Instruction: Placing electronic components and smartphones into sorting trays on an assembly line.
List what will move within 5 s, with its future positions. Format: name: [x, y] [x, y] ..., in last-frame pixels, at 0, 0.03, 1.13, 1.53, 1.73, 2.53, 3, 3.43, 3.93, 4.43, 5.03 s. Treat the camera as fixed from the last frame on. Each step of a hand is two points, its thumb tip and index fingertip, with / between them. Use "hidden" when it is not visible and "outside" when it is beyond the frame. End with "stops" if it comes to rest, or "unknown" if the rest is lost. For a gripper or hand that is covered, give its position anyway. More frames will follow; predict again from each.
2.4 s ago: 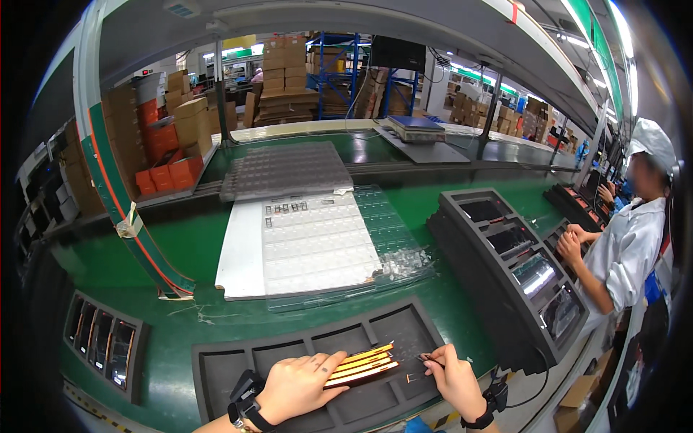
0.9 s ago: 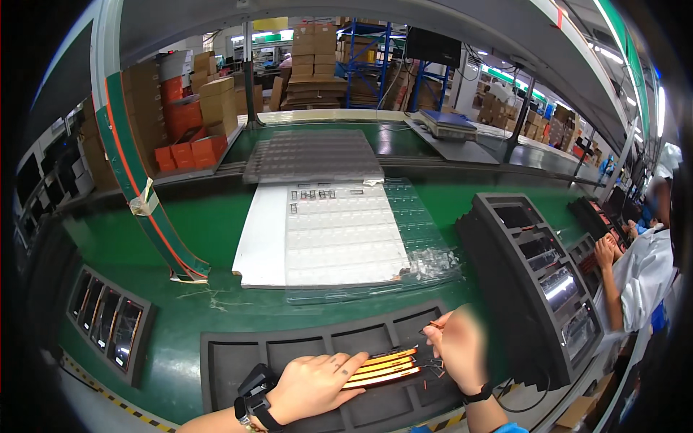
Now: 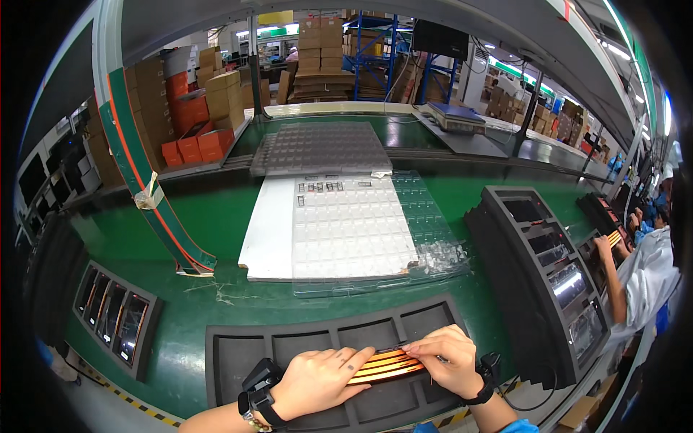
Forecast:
small SIM card tray: hidden hidden hidden [442, 367] [442, 363] [416, 344] [401, 347] hidden hidden hidden hidden
small SIM card tray: hidden hidden hidden hidden hidden [441, 367] [441, 365] [441, 364] [441, 362] [417, 351] [400, 353]
right hand: [415, 352]/[415, 350] [414, 353]/[414, 351] [408, 369]/[407, 345] [453, 355]/[454, 351] [448, 363]/[453, 355] [421, 348]/[414, 337] [406, 349]/[408, 343] [407, 366]/[411, 355] [439, 366]/[448, 358] [429, 351]/[431, 345] [420, 363]/[410, 354]

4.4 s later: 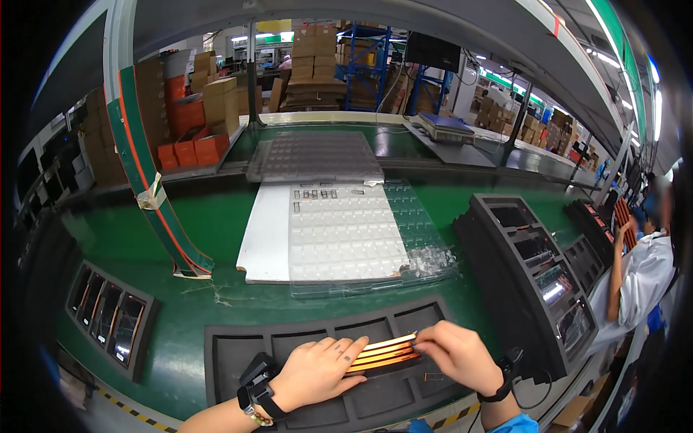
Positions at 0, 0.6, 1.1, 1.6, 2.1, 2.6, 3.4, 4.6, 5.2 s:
small SIM card tray: [413, 346] [397, 347] [396, 348] hidden hidden hidden hidden hidden hidden
small SIM card tray: [432, 377] [432, 377] [432, 377] [432, 377] [432, 377] [431, 374] [410, 356] hidden hidden
right hand: [424, 347]/[426, 341] [416, 358]/[406, 349] [413, 356]/[406, 349] [408, 371]/[404, 349] [420, 363]/[417, 343] [429, 382]/[433, 373] [414, 359]/[415, 357] [403, 372]/[408, 355] [395, 378]/[403, 359]

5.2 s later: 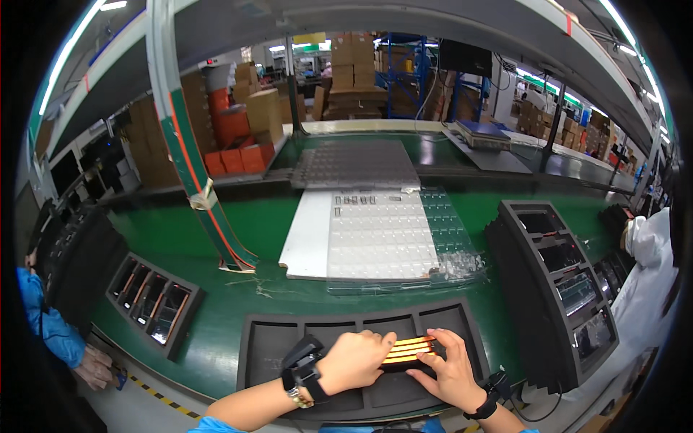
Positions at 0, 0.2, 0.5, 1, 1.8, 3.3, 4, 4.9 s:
stack of orange smartphones: [398, 353] [392, 348] [396, 341] [384, 367] [379, 376] [359, 360] [344, 391] [595, 264]
black foam tray: [361, 364] [361, 364] [361, 364] [361, 364] [361, 364] [361, 359] [343, 387] [596, 266]
left hand: [383, 368]/[384, 345] [381, 366]/[375, 335] [402, 351]/[375, 327] [367, 355]/[371, 352] [343, 369]/[354, 369] [270, 361]/[260, 345] [232, 375]/[233, 377] [531, 198]/[522, 187]
right hand: [412, 374]/[419, 354] [429, 363]/[442, 346] [415, 359]/[417, 330] [400, 350]/[394, 346] [410, 352]/[408, 343] [479, 336]/[484, 312] [476, 389]/[467, 375] [616, 367]/[611, 364]

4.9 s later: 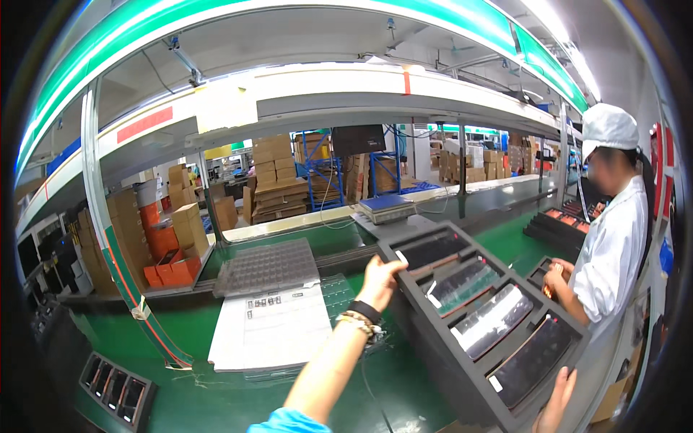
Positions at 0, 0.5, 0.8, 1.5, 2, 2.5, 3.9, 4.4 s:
black foam tray: [116, 391] [116, 391] [116, 391] [116, 389] [150, 410] [259, 426] [291, 400] [291, 400]
stack of orange smartphones: [115, 389] [115, 389] [115, 389] [114, 386] [147, 409] [259, 425] [306, 403] [306, 403]
left hand: [404, 266]/[397, 257] [400, 279]/[383, 261] [280, 351]/[272, 331] [153, 410]/[135, 401] outside outside/[363, 418] unknown
right hand: [565, 373]/[567, 367] [551, 374]/[540, 378] outside [378, 428]/[386, 432] [374, 431]/outside outside/[362, 427] outside outside

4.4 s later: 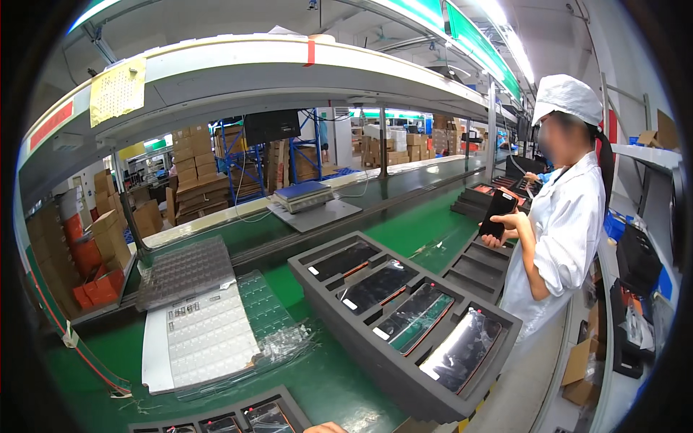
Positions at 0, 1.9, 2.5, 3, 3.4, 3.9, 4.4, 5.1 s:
stack of orange smartphones: [240, 422] [246, 423] [278, 415] [225, 417] [237, 430] outside [220, 432] hidden
left hand: outside outside [281, 429]/outside outside outside outside/[227, 432] outside/[213, 425] outside
right hand: outside outside outside/[318, 430] outside outside/[307, 419] [244, 418]/[247, 400] [219, 382]/[218, 369] [186, 322]/[197, 316]

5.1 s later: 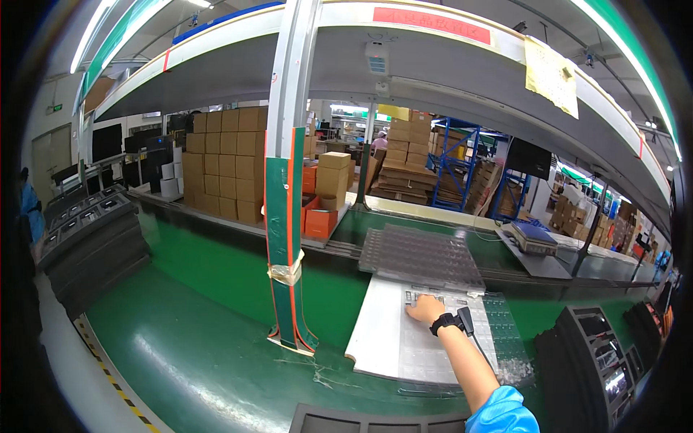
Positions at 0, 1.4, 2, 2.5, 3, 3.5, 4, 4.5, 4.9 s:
bunch of small SIM card trays: hidden hidden hidden hidden [444, 292] [434, 298] [444, 293] outside outside
right hand: [408, 305]/[419, 304] [462, 301]/[464, 297] [442, 302]/[448, 297] [438, 303]/[449, 299] [443, 294]/[449, 293] [431, 298]/[442, 298] [443, 294]/[449, 298] outside outside

